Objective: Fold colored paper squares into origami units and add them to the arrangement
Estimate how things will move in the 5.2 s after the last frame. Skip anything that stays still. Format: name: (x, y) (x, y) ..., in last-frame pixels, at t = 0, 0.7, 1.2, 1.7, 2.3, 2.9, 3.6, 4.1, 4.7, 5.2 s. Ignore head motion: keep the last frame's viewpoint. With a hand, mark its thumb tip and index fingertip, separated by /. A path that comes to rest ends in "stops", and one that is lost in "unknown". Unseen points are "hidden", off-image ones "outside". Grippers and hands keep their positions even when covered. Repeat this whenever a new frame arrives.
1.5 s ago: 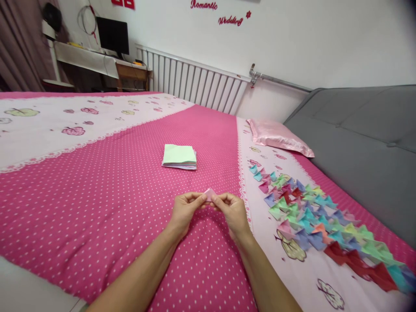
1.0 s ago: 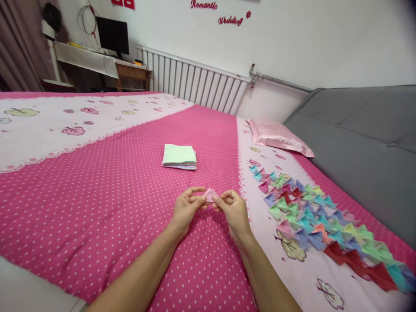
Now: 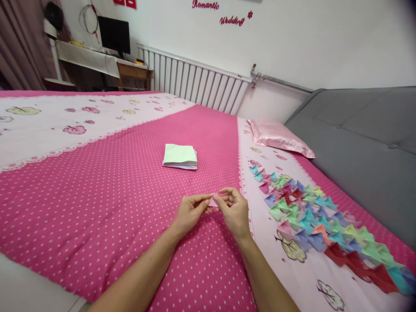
pink origami paper boat: (213, 200) (216, 209) (214, 206) (212, 200) (209, 199) (212, 198) (208, 202) (208, 198) (207, 202) (213, 202)
left hand: (213, 202)/(216, 195) (214, 202)/(218, 200) (210, 197)/(211, 201) (216, 205)/(213, 206) (217, 207)/(213, 206) (212, 199)/(214, 191) (210, 203)/(215, 194) (211, 203)/(209, 185) (217, 205)/(212, 194) (217, 206)/(213, 213)
right hand: (216, 196)/(219, 193) (216, 201)/(218, 205) (216, 196)/(217, 202) (217, 194)/(217, 200) (214, 194)/(215, 200) (216, 194)/(212, 196) (212, 196)/(212, 194) (208, 202)/(211, 194) (211, 201)/(209, 201) (217, 195)/(215, 197)

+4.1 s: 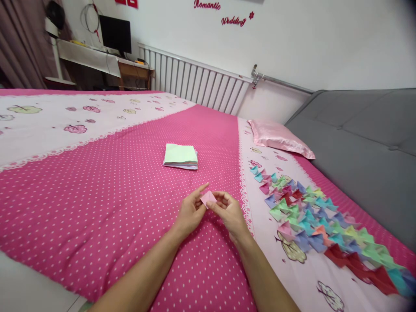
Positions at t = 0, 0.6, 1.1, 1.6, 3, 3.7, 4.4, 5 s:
pink origami paper boat: (209, 198) (208, 202) (214, 202) (216, 204) (213, 200) stops
left hand: (212, 203)/(210, 185) (218, 205)/(213, 194) (218, 206)/(214, 213) (219, 210)/(215, 216) (214, 201)/(211, 200) stops
right hand: (209, 202)/(212, 194) (211, 201)/(210, 201) (218, 195)/(216, 198) (219, 194)/(221, 202) (212, 202)/(211, 199) stops

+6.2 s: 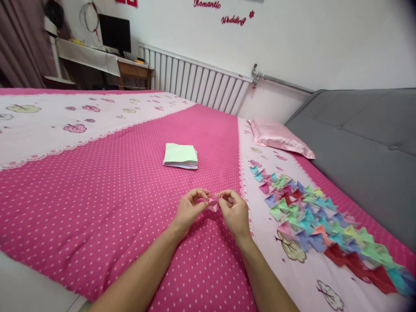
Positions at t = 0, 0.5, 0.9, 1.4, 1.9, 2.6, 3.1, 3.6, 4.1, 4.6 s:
left hand: (212, 202)/(208, 200) (211, 203)/(208, 201) (210, 203)/(211, 200) (214, 200)/(210, 192) (207, 196)/(203, 191) (210, 199)/(205, 194) (211, 203)/(208, 196) (212, 205)/(212, 200) (212, 207)/(217, 204) (213, 204)/(216, 201)
right hand: (221, 199)/(219, 196) (218, 200)/(215, 195) (216, 203)/(211, 201) (215, 200)/(215, 202) (212, 202)/(212, 200) (212, 203)/(207, 198) (211, 205)/(206, 199) (213, 205)/(208, 200) (213, 210)/(205, 199) (212, 209)/(206, 200)

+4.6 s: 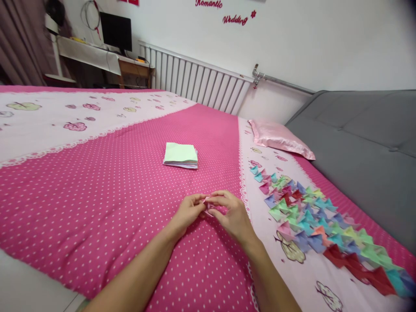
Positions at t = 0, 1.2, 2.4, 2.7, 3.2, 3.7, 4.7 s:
left hand: (213, 204)/(216, 201) (212, 201)/(209, 200) (205, 197)/(203, 195) (202, 197)/(202, 194) (204, 201)/(205, 199) (208, 203)/(207, 204) (208, 206)/(205, 208)
right hand: (212, 208)/(205, 200) (213, 205)/(215, 203) (208, 206)/(206, 201) (207, 205)/(210, 193) (212, 200)/(211, 200) (216, 201)/(213, 189) (218, 200)/(212, 193)

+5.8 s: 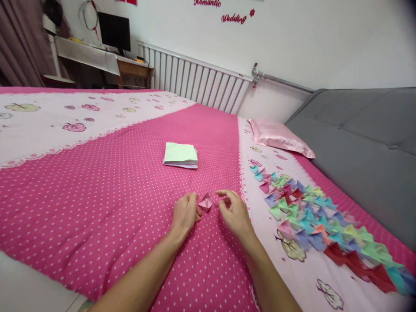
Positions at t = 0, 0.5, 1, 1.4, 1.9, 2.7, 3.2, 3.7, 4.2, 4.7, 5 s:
pink origami paper boat: (205, 203) (205, 200) (240, 202) (286, 208) (256, 166) (245, 163) stops
right hand: (223, 202)/(215, 194) (210, 204)/(206, 204) (255, 218)/(248, 214) (307, 223)/(297, 220) (263, 170)/(259, 170) (250, 162)/(250, 160) (251, 160)/(253, 161) (248, 161)/(249, 162) (246, 156)/(247, 155) (191, 156)/(189, 149) (185, 162)/(183, 155)

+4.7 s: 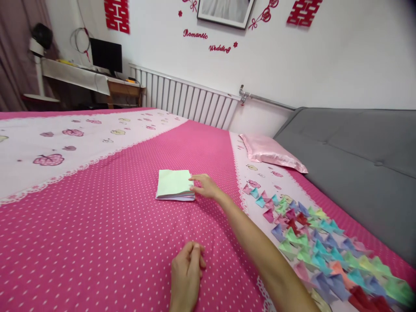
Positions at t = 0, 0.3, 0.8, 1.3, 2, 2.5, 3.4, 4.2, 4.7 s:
light green paper square: (175, 182) (175, 182) (174, 183) (173, 182) (214, 232) outside outside outside outside
left hand: (199, 242)/(205, 257) (199, 243)/(205, 255) (197, 243)/(205, 256) (197, 243)/(204, 257) (186, 248)/(195, 251) (179, 265)/(189, 268) outside/(239, 306) outside/(238, 280) outside/(216, 276)
right hand: (191, 188)/(188, 180) (184, 194)/(181, 185) (184, 193)/(181, 187) (185, 191)/(182, 189) (235, 250)/(228, 242) outside outside (236, 311)/(237, 271) outside/(262, 290)

